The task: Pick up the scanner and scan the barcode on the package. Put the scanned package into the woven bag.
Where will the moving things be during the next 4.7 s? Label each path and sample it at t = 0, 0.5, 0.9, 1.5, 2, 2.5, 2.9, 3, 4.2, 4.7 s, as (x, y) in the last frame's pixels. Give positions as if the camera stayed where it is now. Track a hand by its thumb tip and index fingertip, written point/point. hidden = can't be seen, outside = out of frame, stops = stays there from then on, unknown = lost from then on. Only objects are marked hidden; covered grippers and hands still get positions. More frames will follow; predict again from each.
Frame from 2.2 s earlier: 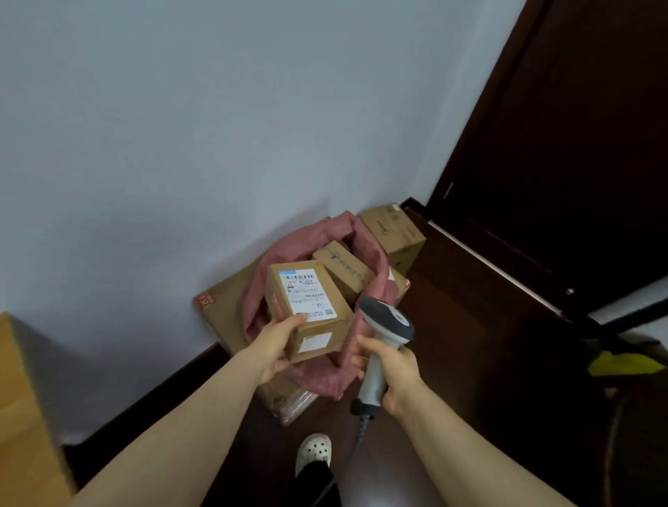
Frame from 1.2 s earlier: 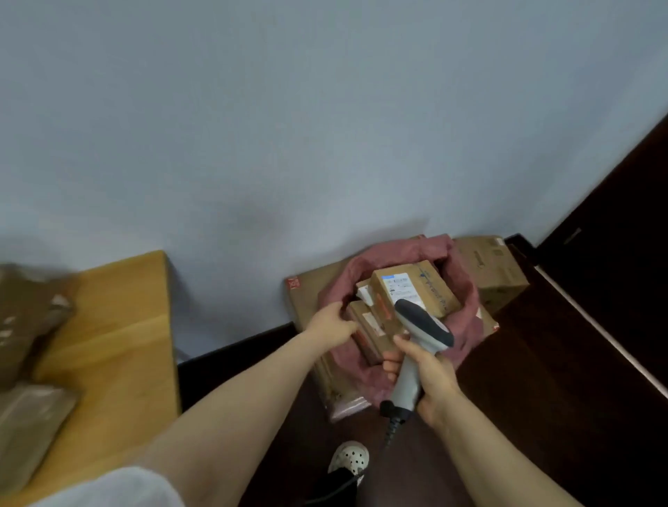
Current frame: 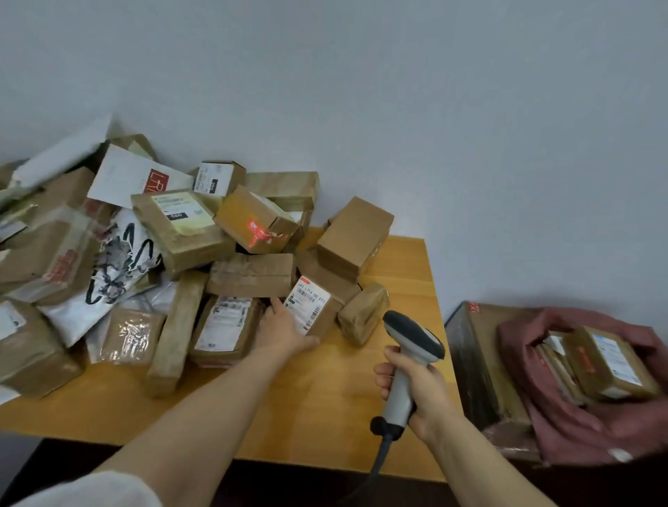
gray handheld barcode scanner: (407, 366) (364, 352) (336, 339) (326, 343) (320, 340) (316, 342) (330, 341) (355, 343) outside outside
cardboard box with red-marked label: (311, 306) (316, 316) (286, 308) (242, 305) (238, 298) (240, 295) (260, 298) (279, 300) (591, 360) (571, 353)
left hand: (322, 342)/(270, 295) (321, 337)/(285, 315) (277, 329)/(282, 324) (251, 328)/(223, 304) (245, 321)/(214, 300) (250, 318)/(211, 296) (266, 320)/(233, 298) (284, 322)/(264, 306) (620, 366)/(585, 359) (580, 356)/(572, 352)
right hand: (382, 356)/(382, 356) (339, 336)/(353, 337) (306, 327)/(310, 322) (291, 348)/(297, 343) (283, 345)/(296, 345) (278, 344)/(294, 349) (293, 339)/(303, 338) (321, 335)/(332, 333) outside (648, 377)/(647, 376)

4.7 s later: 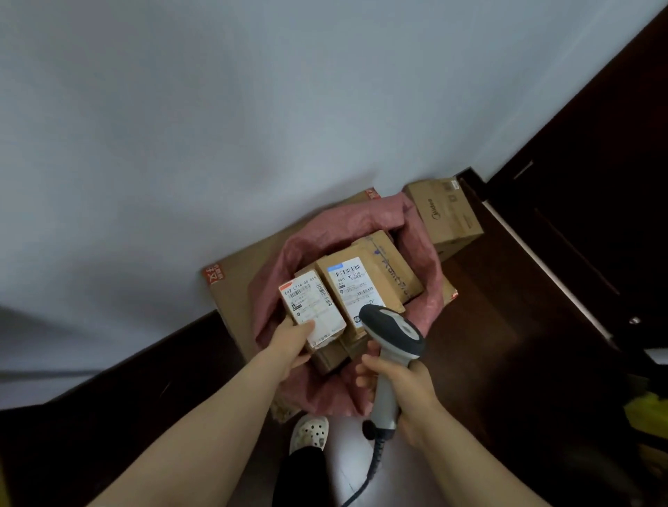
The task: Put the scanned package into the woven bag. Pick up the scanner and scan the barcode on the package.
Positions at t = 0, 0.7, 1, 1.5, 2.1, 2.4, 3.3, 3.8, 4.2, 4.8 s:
gray handheld barcode scanner: (390, 363) outside outside outside hidden hidden hidden hidden hidden outside
small box with white and yellowish label: outside outside outside outside outside hidden hidden hidden outside (344, 469)
left hand: (311, 325)/(308, 313) (200, 502)/(185, 464) outside outside unknown
right hand: (361, 362)/(363, 354) outside outside outside unknown

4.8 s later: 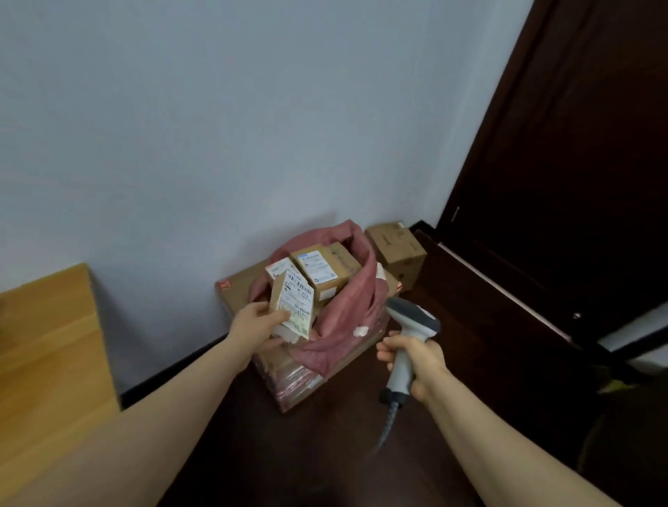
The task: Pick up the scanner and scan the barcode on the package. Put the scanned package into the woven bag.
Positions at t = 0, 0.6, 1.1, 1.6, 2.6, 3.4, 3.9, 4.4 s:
gray handheld barcode scanner: (409, 343) (390, 253) (376, 259) (351, 251) outside outside outside outside
small box with white and yellowish label: (293, 304) (343, 245) (356, 256) stops
left hand: (289, 312)/(272, 306) (342, 244)/(338, 248) (347, 254)/(351, 244) (316, 248)/(312, 243) outside outside outside outside
right hand: (385, 348)/(386, 343) (374, 254)/(375, 253) (361, 261)/(362, 259) (335, 254)/(335, 254) outside outside outside outside

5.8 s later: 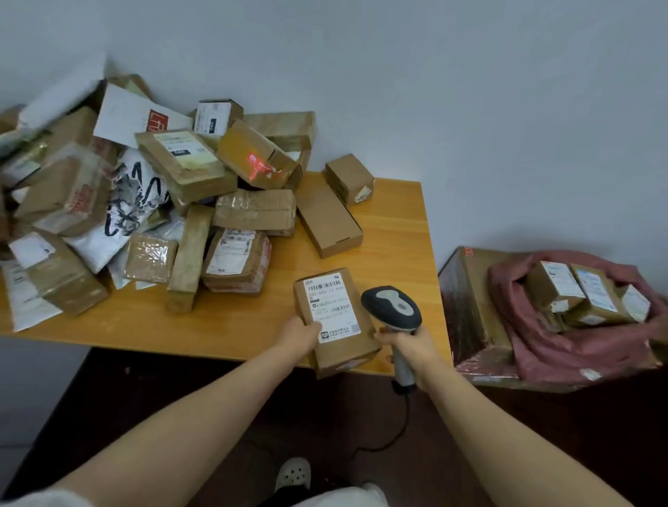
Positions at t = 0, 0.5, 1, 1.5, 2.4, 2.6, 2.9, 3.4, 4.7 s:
gray handheld barcode scanner: (396, 329) (402, 311) (410, 294) (418, 294) (472, 321) (518, 352) (519, 327) (425, 297) hidden
larger taped cardboard box with white label: (335, 321) (351, 279) (335, 230) (338, 230) (397, 248) (450, 269) (469, 245) (405, 215) outside
left hand: (317, 323)/(308, 321) (334, 295)/(320, 275) (332, 255)/(298, 232) (337, 253)/(300, 228) (382, 262)/(366, 266) (444, 278)/(414, 282) (454, 257)/(434, 265) (384, 230)/(373, 237) (642, 242)/(642, 246)
right hand: (372, 336)/(382, 324) (377, 314)/(385, 301) (382, 294)/(387, 291) (384, 293)/(398, 297) (443, 310)/(451, 308) (488, 342)/(497, 334) (503, 333)/(502, 324) (420, 286)/(431, 293) outside

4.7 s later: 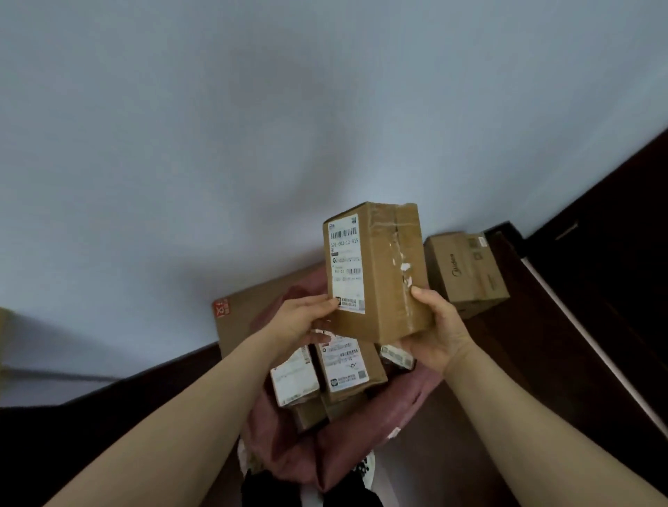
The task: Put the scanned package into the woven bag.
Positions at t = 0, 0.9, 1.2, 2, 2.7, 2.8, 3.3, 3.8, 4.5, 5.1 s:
larger taped cardboard box with white label: (376, 272) (360, 234) (346, 241) (303, 264) (339, 269) stops
pink woven bag: (339, 392) (339, 392) (337, 366) (332, 332) (334, 349) (343, 339) (346, 305) (333, 332) (296, 314) (315, 306)
left hand: (337, 303)/(342, 303) (321, 276)/(329, 272) (307, 299)/(290, 295) (280, 249)/(283, 253) (293, 271)/(288, 271) (289, 258)/(283, 260) (285, 234)/(265, 218) (278, 376)/(252, 359) (193, 196)/(197, 202) (214, 168)/(216, 177)
right hand: (409, 296)/(380, 280) (376, 276)/(393, 221) (372, 286)/(377, 231) (328, 303)/(314, 248) (434, 310)/(438, 315) (466, 293)/(469, 297) (430, 241)/(440, 240) (393, 305)/(393, 303) (408, 194)/(395, 193) (442, 180)/(433, 191)

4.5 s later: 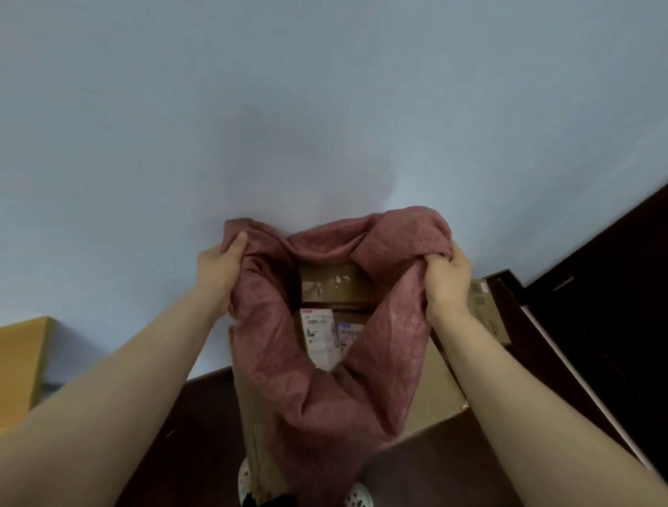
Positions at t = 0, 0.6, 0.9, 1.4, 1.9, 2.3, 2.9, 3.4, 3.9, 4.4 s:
pink woven bag: (334, 340) (353, 334) (377, 296) (351, 330) (343, 310) (333, 342) (324, 335) (344, 324) (337, 333) (341, 343)
left hand: (248, 234)/(246, 238) (268, 212)/(265, 218) (321, 154)/(322, 165) (304, 313)/(246, 313) (265, 267)/(272, 265) (253, 322)/(252, 324) (292, 344)/(295, 302) (279, 329)/(266, 296) (272, 333)/(276, 283) (278, 348)/(269, 300)
right hand: (428, 244)/(417, 243) (457, 235)/(450, 244) (459, 234)/(454, 233) (411, 299)/(405, 314) (398, 291)/(391, 286) (416, 349)/(418, 349) (377, 351)/(370, 309) (443, 298)/(457, 270) (335, 427)/(336, 372) (322, 395)/(326, 395)

